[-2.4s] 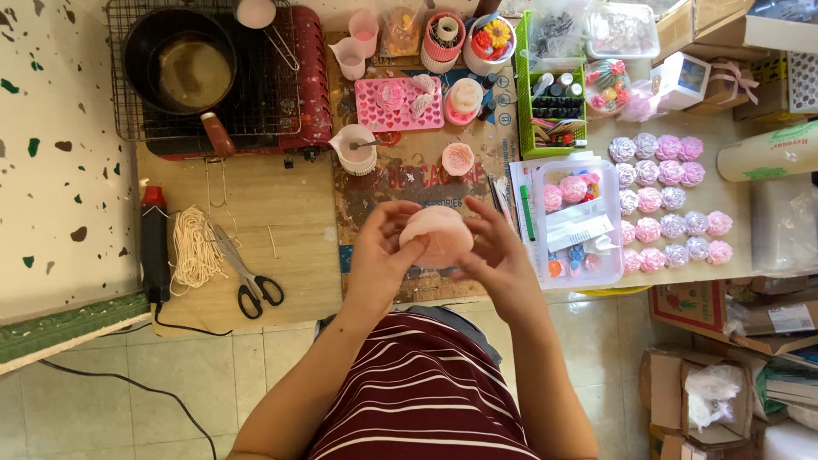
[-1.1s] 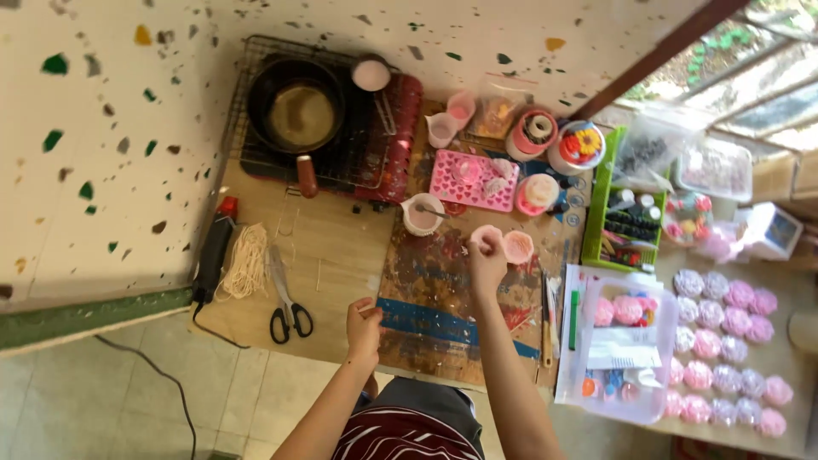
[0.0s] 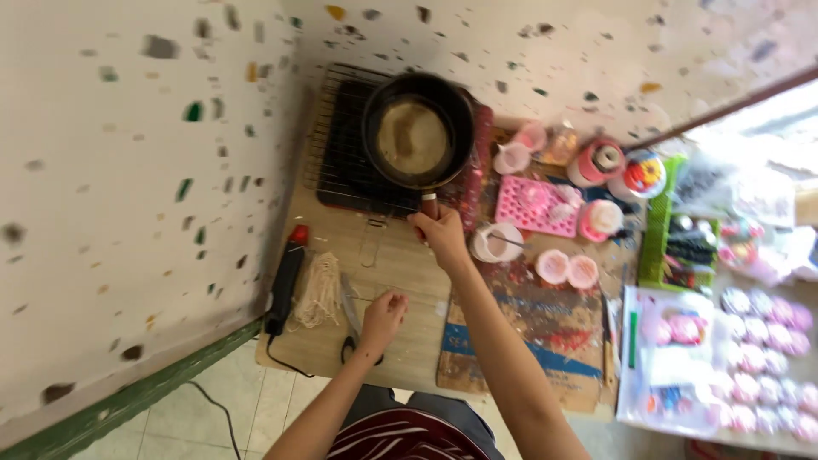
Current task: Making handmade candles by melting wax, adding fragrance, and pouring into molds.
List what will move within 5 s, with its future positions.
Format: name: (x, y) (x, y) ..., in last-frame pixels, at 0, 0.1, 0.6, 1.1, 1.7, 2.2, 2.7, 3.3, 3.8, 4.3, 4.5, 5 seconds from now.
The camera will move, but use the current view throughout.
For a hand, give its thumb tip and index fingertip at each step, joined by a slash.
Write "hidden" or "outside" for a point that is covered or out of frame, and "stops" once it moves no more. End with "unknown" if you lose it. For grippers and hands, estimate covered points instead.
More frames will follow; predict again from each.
black saucepan: (417, 132) (452, 127) (633, 158) (606, 186) (567, 185) (559, 184) (561, 181) (563, 179) (560, 178) (563, 174) (568, 171) (572, 147)
thin stirring stick: (506, 239) (506, 239) hidden hidden hidden hidden hidden hidden hidden hidden (472, 214) (484, 224)
left hand: (404, 300)/(407, 304) (422, 288)/(418, 289) (510, 238)/(523, 226) (488, 217)/(485, 217) (476, 205)/(472, 201) (477, 205)/(470, 205) (476, 212)/(470, 212) (474, 217)/(471, 213) (474, 215)/(469, 215) (474, 213)/(469, 211) (471, 215)/(463, 211) (391, 311)/(392, 289)
right hand: (412, 215)/(419, 222) (437, 222)/(441, 229) (578, 261)/(586, 269) (556, 276)/(561, 281) (535, 267)/(541, 275) (534, 265)/(541, 272) (537, 263)/(545, 270) (540, 262)/(547, 268) (538, 260)/(546, 267) (537, 258)/(542, 264) (538, 258)/(542, 264) (545, 241)/(550, 246)

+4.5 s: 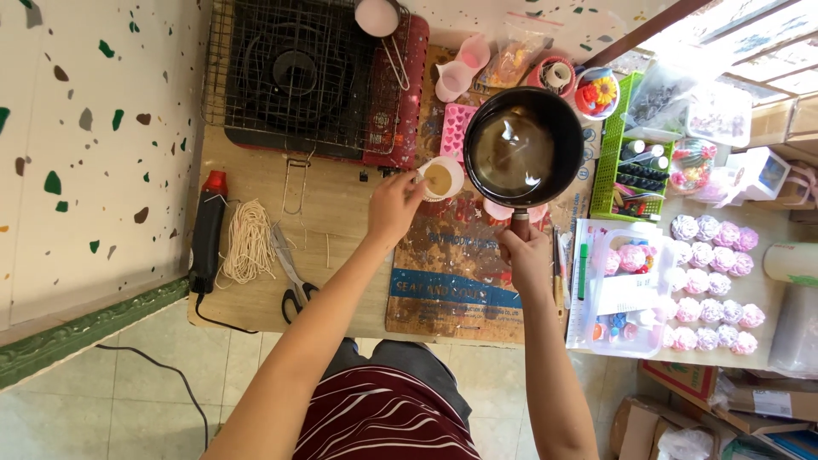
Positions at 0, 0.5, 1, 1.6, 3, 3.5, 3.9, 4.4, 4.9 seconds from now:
black saucepan: (524, 147) (519, 127) (525, 149) (520, 167) (519, 176) (520, 167) (515, 170) stops
thin stirring stick: (428, 183) (444, 192) stops
left hand: (426, 185)/(418, 179) (338, 299)/(337, 276) (323, 304)/(311, 292) (328, 303)/(321, 292) (332, 299)/(329, 290) stops
right hand: (500, 233)/(504, 239) (502, 223)/(507, 228) (504, 234)/(506, 238) (507, 240)/(513, 243) (507, 250)/(513, 256) (511, 246)/(514, 251) (512, 245)/(516, 249) (512, 247)/(521, 247) (514, 247)/(524, 250)

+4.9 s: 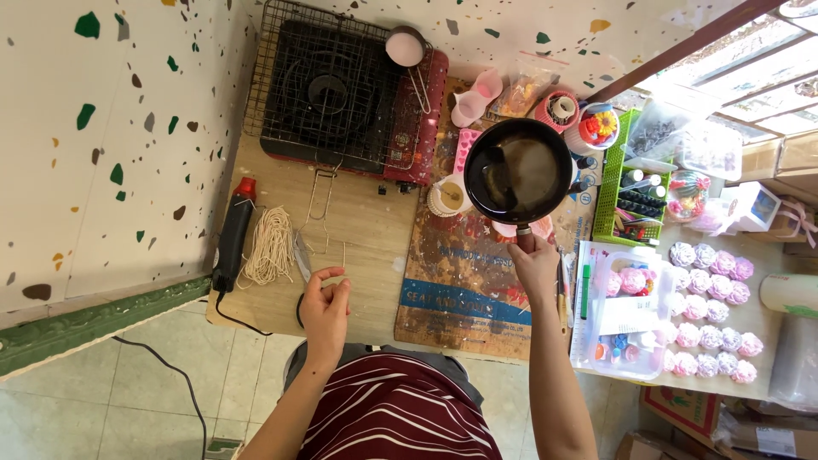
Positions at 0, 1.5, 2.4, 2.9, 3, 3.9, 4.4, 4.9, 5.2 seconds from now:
black saucepan: (518, 171) (313, 94) (336, 79) stops
left hand: (348, 282)/(345, 274) (352, 319)/(357, 318) (468, 212)/(486, 220) outside outside outside outside outside outside
right hand: (512, 244)/(521, 248) (327, 174)/(340, 167) (595, 248)/(585, 233) outside outside outside outside outside outside

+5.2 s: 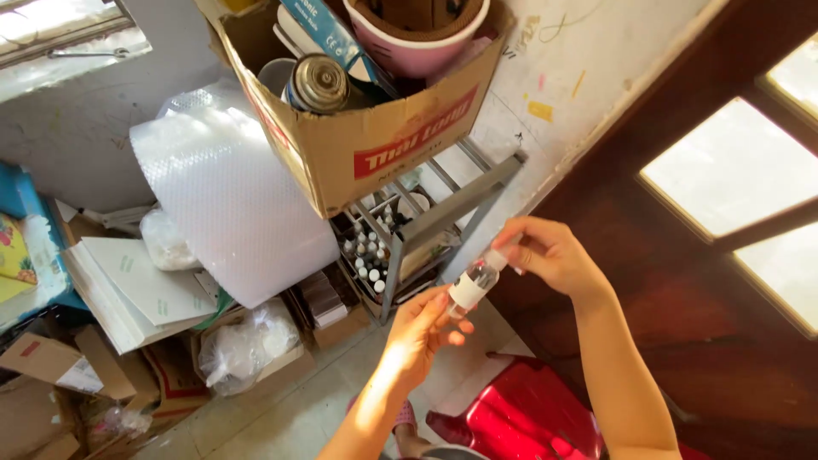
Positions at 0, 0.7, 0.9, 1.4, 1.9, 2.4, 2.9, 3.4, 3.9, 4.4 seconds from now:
small clear fragrance bottle: (470, 289) (389, 352) (282, 453) outside outside hidden hidden hidden hidden hidden
white bottle cap: (496, 258) outside hidden hidden hidden hidden hidden hidden hidden hidden
left hand: (440, 296)/(461, 291) (396, 383)/(394, 327) outside/(299, 401) outside outside unknown
right hand: (506, 253)/(500, 251) (410, 304)/(392, 281) (289, 447)/(318, 382) outside unknown

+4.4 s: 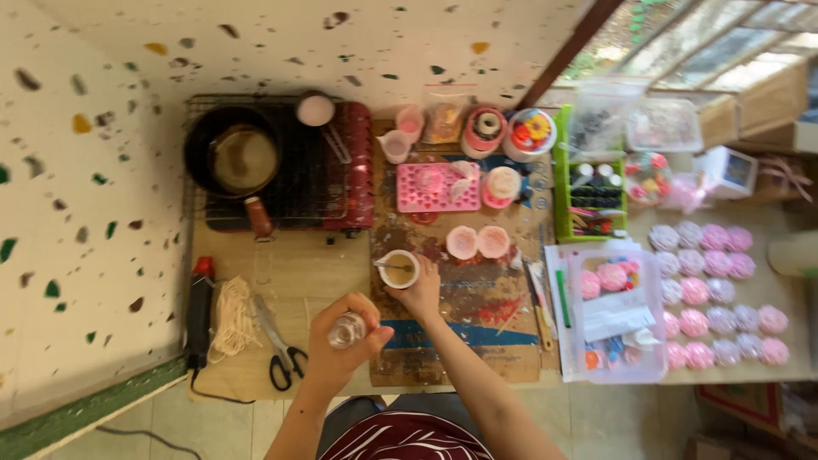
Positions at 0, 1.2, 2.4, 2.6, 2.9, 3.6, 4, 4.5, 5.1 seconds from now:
small clear fragrance bottle: (346, 331) (390, 314) (369, 332) (369, 333) (364, 337) (370, 332) (442, 364) (645, 453) outside
clear plastic pipette: hidden (526, 241) (498, 301) (524, 286) (532, 289) (534, 353) (632, 416) outside outside
left hand: (389, 331)/(369, 327) (421, 317)/(406, 316) (401, 333)/(389, 333) (402, 335)/(388, 334) (399, 339)/(384, 339) (398, 346)/(385, 341) (472, 378)/(457, 372) outside outside
right hand: (388, 283)/(409, 253) (522, 239)/(517, 233) (568, 301)/(549, 287) (574, 312)/(562, 292) (585, 333)/(588, 313) (572, 406)/(585, 391) outside/(678, 450) outside outside

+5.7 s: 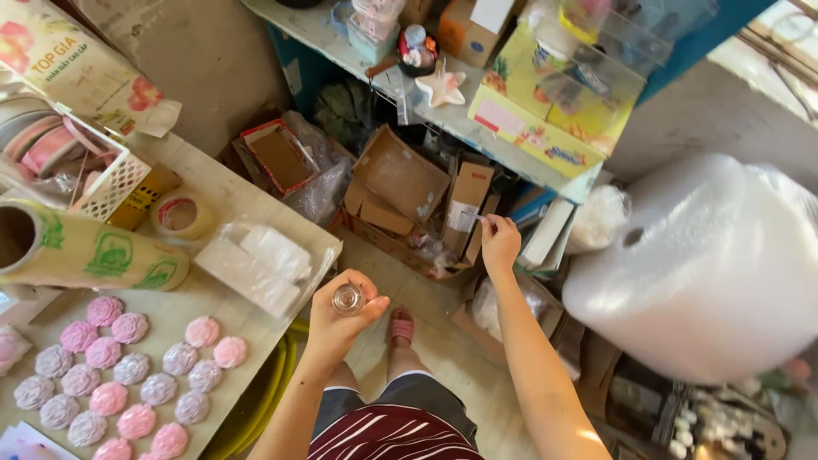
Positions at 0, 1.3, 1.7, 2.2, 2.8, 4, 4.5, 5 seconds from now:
small clear fragrance bottle: (348, 299) (357, 241) (349, 247) (243, 290) (127, 287) (143, 215) (172, 258) (182, 273)
clear plastic pipette: (473, 217) (481, 164) (459, 139) (237, 208) (123, 210) (145, 143) (164, 221) (184, 239)
white paper tissue: hidden hidden hidden hidden hidden (174, 110) (123, 163) (151, 190)
left hand: (384, 302)/(370, 299) (393, 238)/(379, 240) (382, 244)/(373, 244) (271, 271)/(262, 274) (160, 259)/(142, 272) (171, 197)/(160, 204) (201, 247)/(190, 249) (209, 261)/(198, 264)
right hand: (485, 217)/(489, 217) (507, 178)/(502, 172) (471, 174)/(461, 167) (280, 253)/(289, 257) (209, 163)/(207, 164) (202, 95)/(210, 103) (153, 129)/(146, 124) (147, 180)/(141, 146)

